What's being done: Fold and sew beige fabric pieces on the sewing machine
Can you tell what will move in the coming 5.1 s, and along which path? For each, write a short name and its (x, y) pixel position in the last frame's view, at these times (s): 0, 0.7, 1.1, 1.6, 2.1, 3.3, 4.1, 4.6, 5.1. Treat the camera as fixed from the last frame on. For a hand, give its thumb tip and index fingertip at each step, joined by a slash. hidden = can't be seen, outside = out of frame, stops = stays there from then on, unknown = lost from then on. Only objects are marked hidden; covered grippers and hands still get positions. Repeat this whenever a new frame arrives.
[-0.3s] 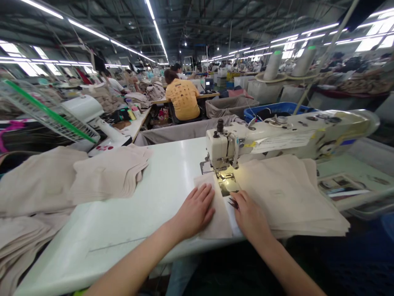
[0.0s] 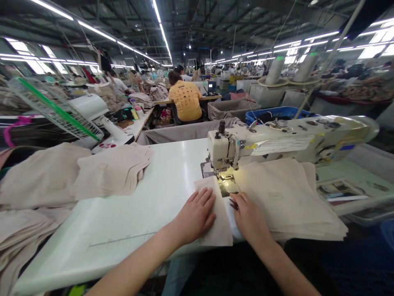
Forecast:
folded beige fabric piece: (214, 210) (214, 209) (213, 201) (210, 193) (204, 190) hidden hidden hidden hidden
beige fabric piece: (275, 195) (275, 195) (275, 195) (275, 195) (275, 195) (274, 193) (257, 208) (215, 203) (211, 200)
small dark thread snips: (234, 205) (240, 201) (237, 206) (233, 212) (232, 212) (261, 225) (241, 244) (246, 220) (240, 203)
left hand: (214, 215)/(217, 197) (217, 218)/(217, 199) (216, 210)/(215, 192) (212, 194)/(212, 182) (213, 218)/(212, 208) (208, 182)/(209, 176) (235, 229)/(248, 226) (194, 209)/(201, 211) (190, 197)/(192, 203)
right hand: (240, 208)/(229, 197) (239, 201)/(231, 195) (242, 197)/(233, 195) (237, 212)/(227, 207) (237, 214)/(226, 210) (260, 227)/(254, 218) (234, 236)/(232, 238) (234, 218)/(231, 219) (230, 201)/(232, 204)

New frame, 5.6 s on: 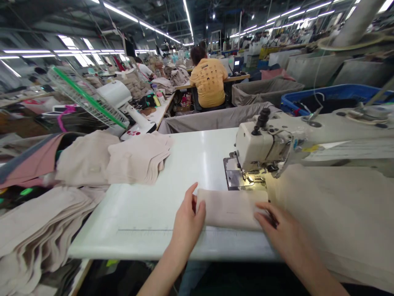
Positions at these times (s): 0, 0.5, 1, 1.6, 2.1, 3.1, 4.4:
left hand: (201, 201)/(197, 185) (200, 204)/(207, 203) stops

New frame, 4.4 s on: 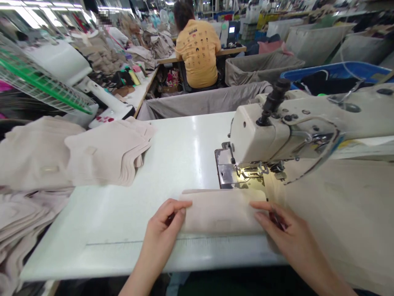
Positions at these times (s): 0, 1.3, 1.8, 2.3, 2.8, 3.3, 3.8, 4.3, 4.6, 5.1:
small dark thread snips: (276, 221) (271, 222) (271, 221) (269, 220) (269, 218) (267, 216) (266, 218) (261, 222) stops
left hand: (184, 208)/(192, 207) (187, 205)/(193, 200) (187, 204)/(193, 200) (189, 203)/(193, 198) (191, 201)/(193, 198) (190, 203)/(193, 201) (186, 205)/(194, 199) (185, 208)/(191, 199) (183, 214)/(191, 199) (181, 210)/(190, 194)

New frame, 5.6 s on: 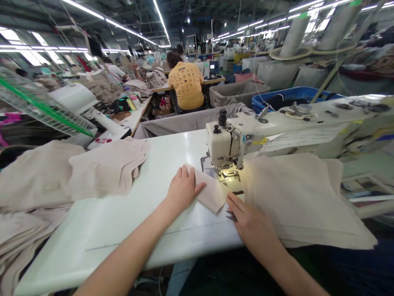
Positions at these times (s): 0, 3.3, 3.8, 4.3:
beige fabric piece: (206, 188) (209, 175) stops
small dark thread snips: (231, 216) (222, 202) stops
left hand: (203, 182)/(194, 172) (214, 169)/(217, 160) (215, 169)/(217, 158) unknown
right hand: (237, 212)/(225, 200) (226, 200)/(219, 194) (225, 199)/(220, 194) (224, 196)/(220, 193)

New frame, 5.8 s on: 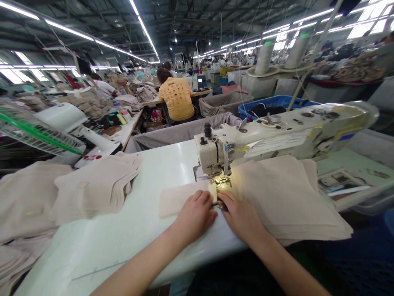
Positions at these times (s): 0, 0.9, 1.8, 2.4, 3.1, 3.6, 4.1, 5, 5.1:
beige fabric piece: (185, 199) (188, 193) (185, 183) (201, 222) (190, 204) (186, 198) (186, 197) (189, 193) (189, 188)
small dark thread snips: (220, 205) (218, 198) (217, 204) (231, 204) (227, 219) (221, 209) (221, 209) (221, 210) (219, 203)
left hand: (214, 210)/(214, 201) (213, 201)/(212, 198) (211, 189)/(213, 183) (191, 198)/(191, 195) (210, 204)/(215, 196) (214, 197)/(215, 188) (214, 197)/(216, 187) (217, 210)/(218, 205) (216, 203)/(216, 202)
right hand: (223, 204)/(216, 197) (221, 198)/(215, 193) (219, 203)/(215, 194) (231, 202)/(221, 191) (236, 218)/(219, 209) (229, 207)/(216, 201) (229, 207)/(215, 200) (228, 207)/(217, 201) (224, 202)/(215, 197)

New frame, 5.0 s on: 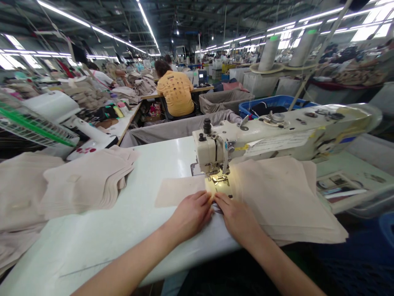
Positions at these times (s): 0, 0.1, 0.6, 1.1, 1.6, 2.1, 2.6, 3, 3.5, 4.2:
beige fabric piece: (185, 191) (185, 186) (184, 175) (183, 175) (199, 221) (212, 224) (207, 201) (204, 195) (204, 193) (204, 191)
small dark thread snips: (217, 210) (215, 202) (215, 201) (214, 208) (218, 207) (221, 220) (216, 197) (223, 222) stops
left hand: (213, 209)/(215, 204) (212, 203)/(212, 202) (207, 189)/(211, 185) (206, 190)/(212, 183) (210, 203)/(211, 197) (210, 213)/(216, 204) (207, 192)/(209, 189) (209, 209)/(214, 201) stops
right hand: (224, 207)/(213, 200) (221, 201)/(212, 196) (221, 200)/(211, 192) (222, 207)/(211, 196) (224, 208)/(213, 198) (226, 216)/(215, 209) (219, 197)/(212, 195) (226, 222)/(219, 216) (226, 223)/(218, 215) (225, 221)/(217, 212)

